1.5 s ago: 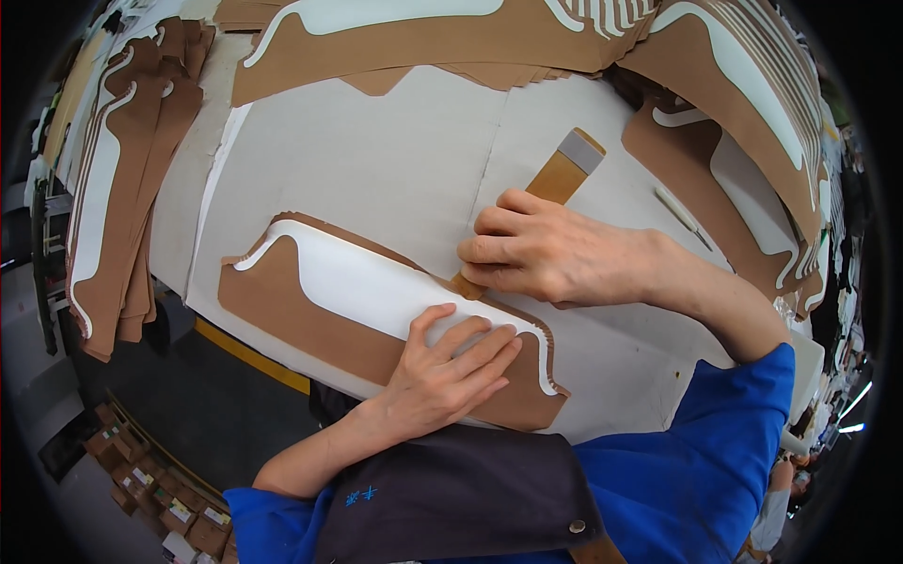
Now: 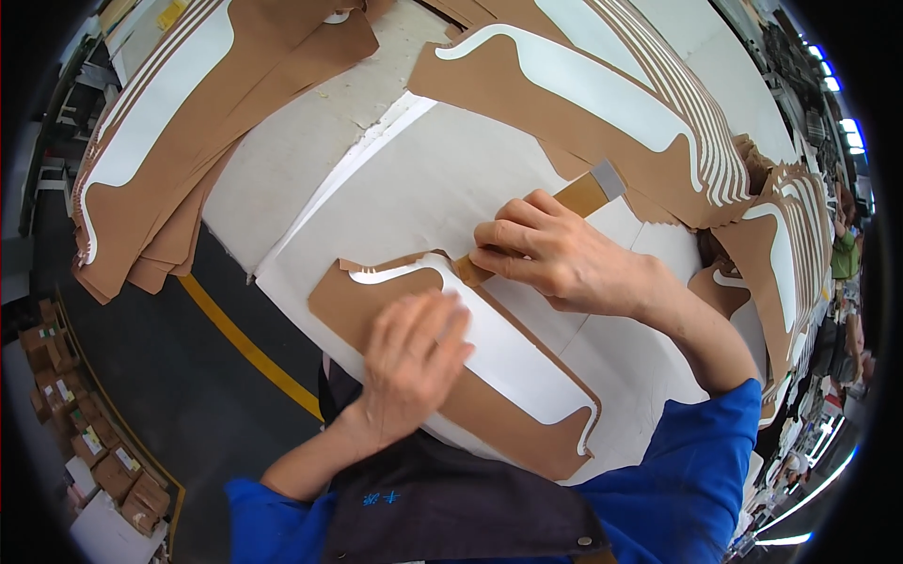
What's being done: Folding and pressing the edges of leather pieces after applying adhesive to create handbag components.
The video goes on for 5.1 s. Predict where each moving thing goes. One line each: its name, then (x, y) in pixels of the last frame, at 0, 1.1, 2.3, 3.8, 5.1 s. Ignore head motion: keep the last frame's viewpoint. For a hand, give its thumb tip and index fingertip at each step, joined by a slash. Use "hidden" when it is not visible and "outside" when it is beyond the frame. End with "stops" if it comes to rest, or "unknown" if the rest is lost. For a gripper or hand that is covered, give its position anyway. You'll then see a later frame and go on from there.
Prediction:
flat bamboo folding tool: (550, 216) (436, 111) (399, 111) (659, 409) hidden
brown leather piece with white backing: (468, 355) (462, 359) (462, 360) (473, 357) (159, 89)
left hand: (470, 358)/(470, 327) (463, 350)/(445, 293) (465, 347)/(439, 294) (435, 306)/(431, 278) (669, 213)/(676, 193)
right hand: (519, 275)/(487, 258) (482, 241)/(458, 244) (462, 247)/(462, 242) (638, 366)/(649, 347) (677, 297)/(686, 275)

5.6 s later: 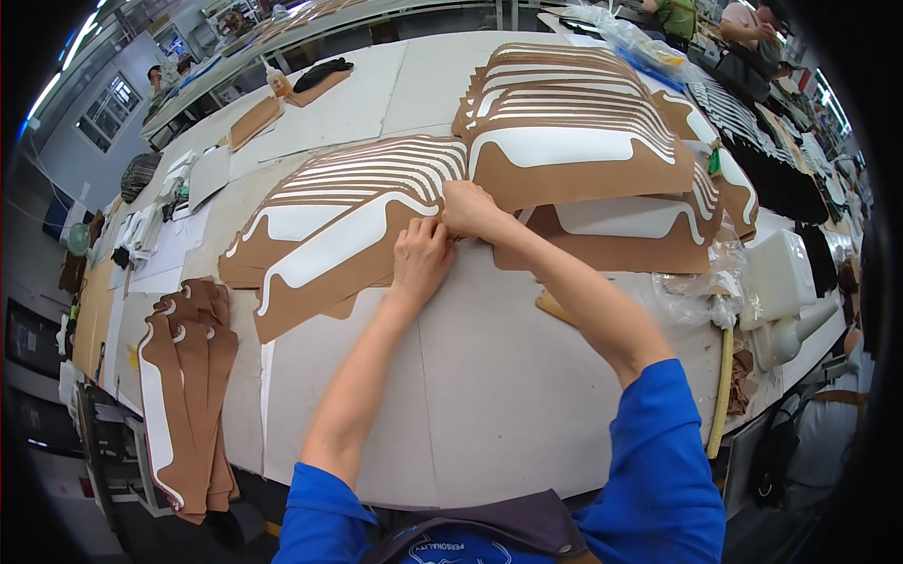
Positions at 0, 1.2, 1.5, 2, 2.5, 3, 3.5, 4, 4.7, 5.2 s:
brown leather piece with white backing: (343, 259) (343, 259) (346, 256) (345, 257) (345, 254) (205, 238) (386, 409) (398, 417) (407, 421) (403, 424)
left hand: (447, 246)/(445, 230) (435, 247)/(433, 238) (431, 255)/(432, 248) (411, 256)/(404, 250) (410, 257)/(406, 254) (162, 264)/(164, 253) (441, 446)/(448, 441) (475, 395)/(484, 383) (484, 397)/(496, 396) (467, 396)/(485, 397)
right hand: (450, 215)/(451, 210) (459, 211)/(465, 197) (452, 211)/(458, 195) (461, 213)/(461, 209) (451, 270)/(444, 260) (450, 292)/(441, 286) (509, 359)/(496, 375) (502, 400)/(502, 401) (520, 406)/(507, 402) (520, 428)/(507, 408)

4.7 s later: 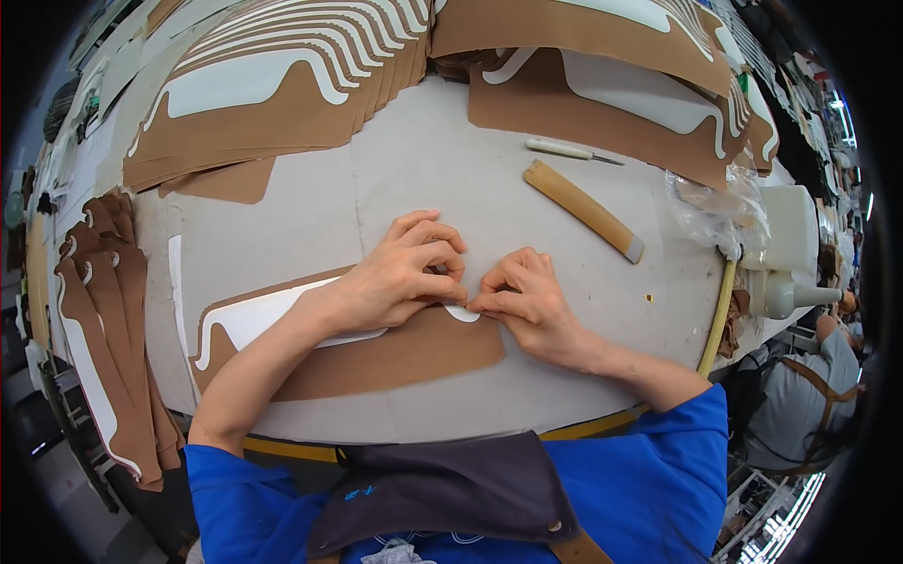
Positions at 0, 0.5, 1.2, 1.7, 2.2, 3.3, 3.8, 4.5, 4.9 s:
brown leather piece with white backing: (346, 336) (341, 339) (326, 336) (325, 335) (349, 341) (337, 335) (333, 340) (320, 350) (327, 352)
left hand: (445, 300)/(460, 301) (421, 299)/(447, 303) (420, 308)/(436, 274) (391, 333)/(415, 316) (216, 382)/(201, 358) (246, 360)/(240, 353) (248, 365)/(245, 356) (243, 376)/(236, 362) (252, 366)/(227, 346)
right hand: (490, 312)/(475, 308) (491, 342)/(475, 317) (478, 320)/(445, 269) (498, 330)/(475, 301) (567, 304)/(544, 284) (254, 332)/(236, 335) (263, 337)/(256, 345) (279, 342)/(253, 357) (277, 343)/(247, 357)

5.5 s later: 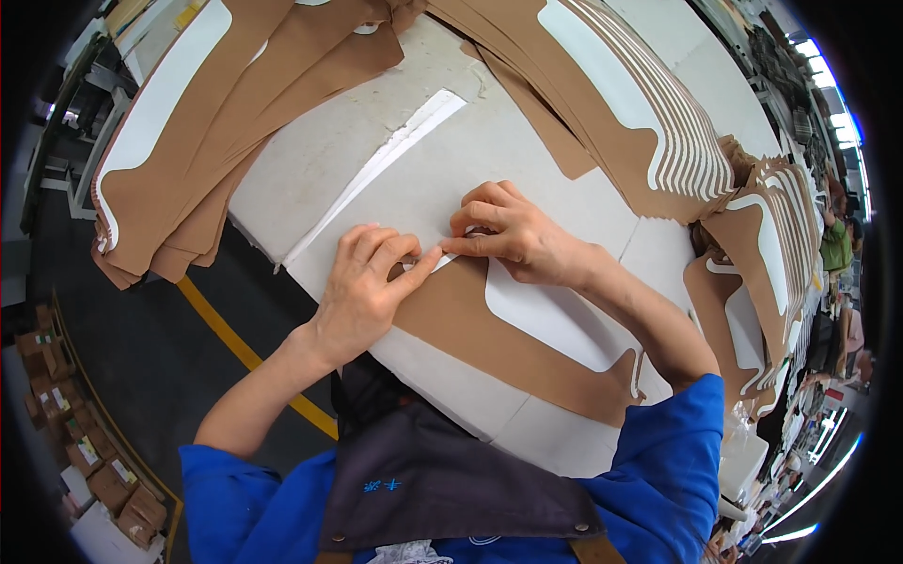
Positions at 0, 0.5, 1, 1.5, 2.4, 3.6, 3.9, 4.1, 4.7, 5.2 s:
flat bamboo folding tool: (682, 354) (682, 354) (674, 357) (628, 412) (625, 420) (642, 368) (644, 360) (644, 353) (638, 328) (629, 306)
brown leather piece with white backing: (522, 321) (524, 336) (546, 338) (517, 353) (505, 355) (503, 351) (500, 350) (499, 349) (489, 344) (474, 338)
left hand: (408, 279)/(434, 253) (402, 273)/(417, 260) (532, 331)/(559, 324) (554, 404)/(574, 394) (542, 409)/(578, 395) (542, 413)/(573, 393) (541, 415)/(570, 393) (541, 416)/(568, 391) (544, 418)/(562, 388) (543, 422)/(561, 383)
right hand: (485, 253)/(444, 250) (464, 276)/(435, 259) (668, 368)/(683, 354) (614, 427)/(630, 396) (599, 430)/(608, 405) (610, 402)/(611, 391) (611, 397)/(612, 388) (611, 393)/(615, 387) (605, 377)/(608, 372) (596, 357)/(595, 349)

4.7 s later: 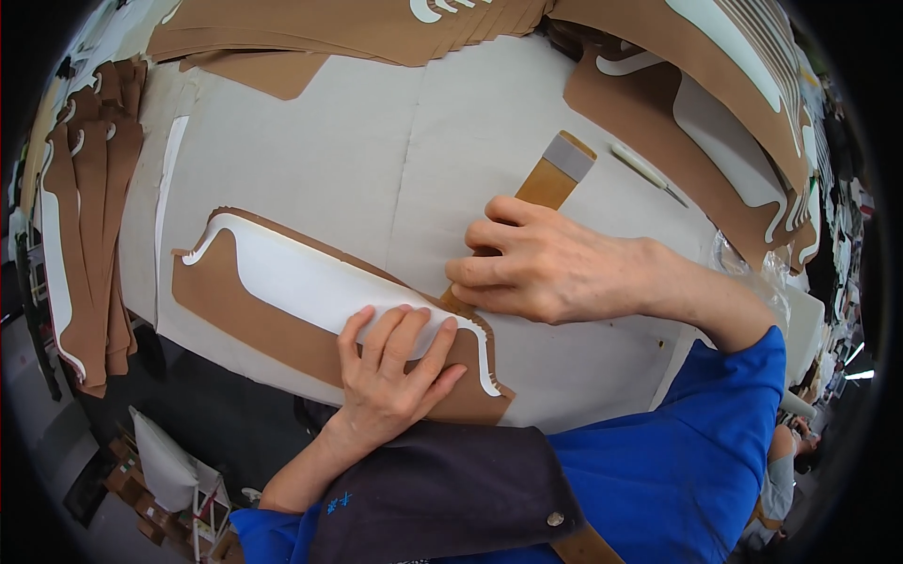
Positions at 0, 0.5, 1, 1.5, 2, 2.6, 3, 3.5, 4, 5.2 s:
flat bamboo folding tool: (529, 207) (473, 186) (367, 158) (263, 136) (249, 154) (226, 123) (215, 118) (193, 122) (157, 155) (614, 226)
brown leather piece with white backing: (327, 313) (318, 310) (315, 309) (323, 303) (270, 311) (275, 301) (267, 302) (266, 301) (262, 306) (61, 240)
left hand: (453, 367)/(448, 328) (455, 371)/(442, 324) (457, 374)/(449, 325) (454, 378)/(451, 324) (291, 279)/(262, 246) (300, 282)/(260, 238) (300, 284)/(256, 239) (300, 286)/(258, 244) (299, 286)/(257, 248) (52, 320)/(53, 318)
right hand: (492, 299)/(494, 291) (461, 277)/(450, 269) (396, 238)/(364, 234) (317, 203)/(289, 204) (315, 200)/(281, 209) (287, 188)/(260, 197) (273, 188)/(263, 194) (254, 193)/(250, 195) (230, 211)/(229, 200) (601, 216)/(607, 188)

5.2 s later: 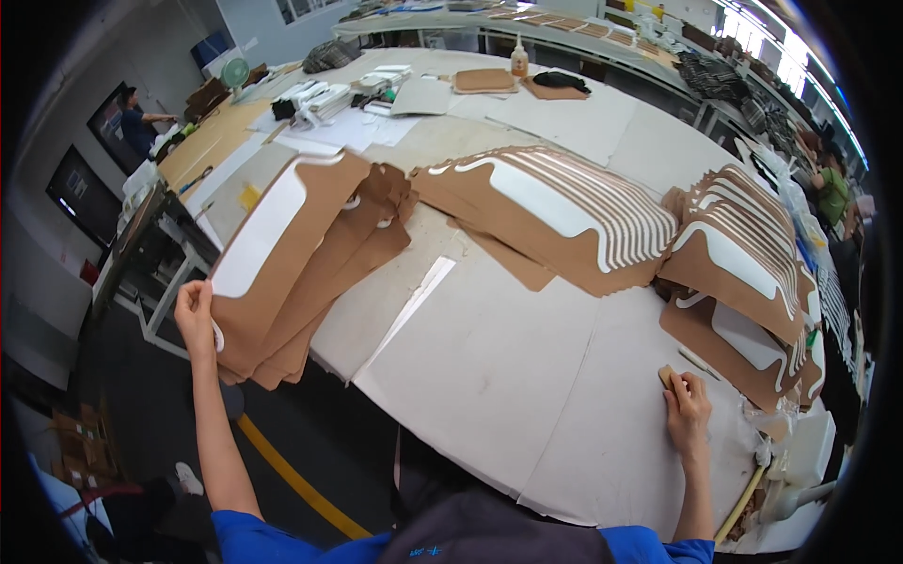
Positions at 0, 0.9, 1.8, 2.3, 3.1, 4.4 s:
flat bamboo folding tool: (679, 393) hidden (703, 407) stops
brown leather piece with white backing: (529, 216) (529, 216) (540, 219) (424, 128) (557, 332) (573, 351)
left hand: (216, 283)/(215, 283) (589, 297)/(589, 289) (593, 278)/(590, 278) (370, 111)/(379, 106) (574, 398)/(576, 395) (585, 404)/(584, 404)
right hand: (670, 397)/(676, 378) (653, 395)/(660, 385) (618, 305)/(611, 293) (628, 309)/(618, 293) (699, 479)/(698, 471) unknown

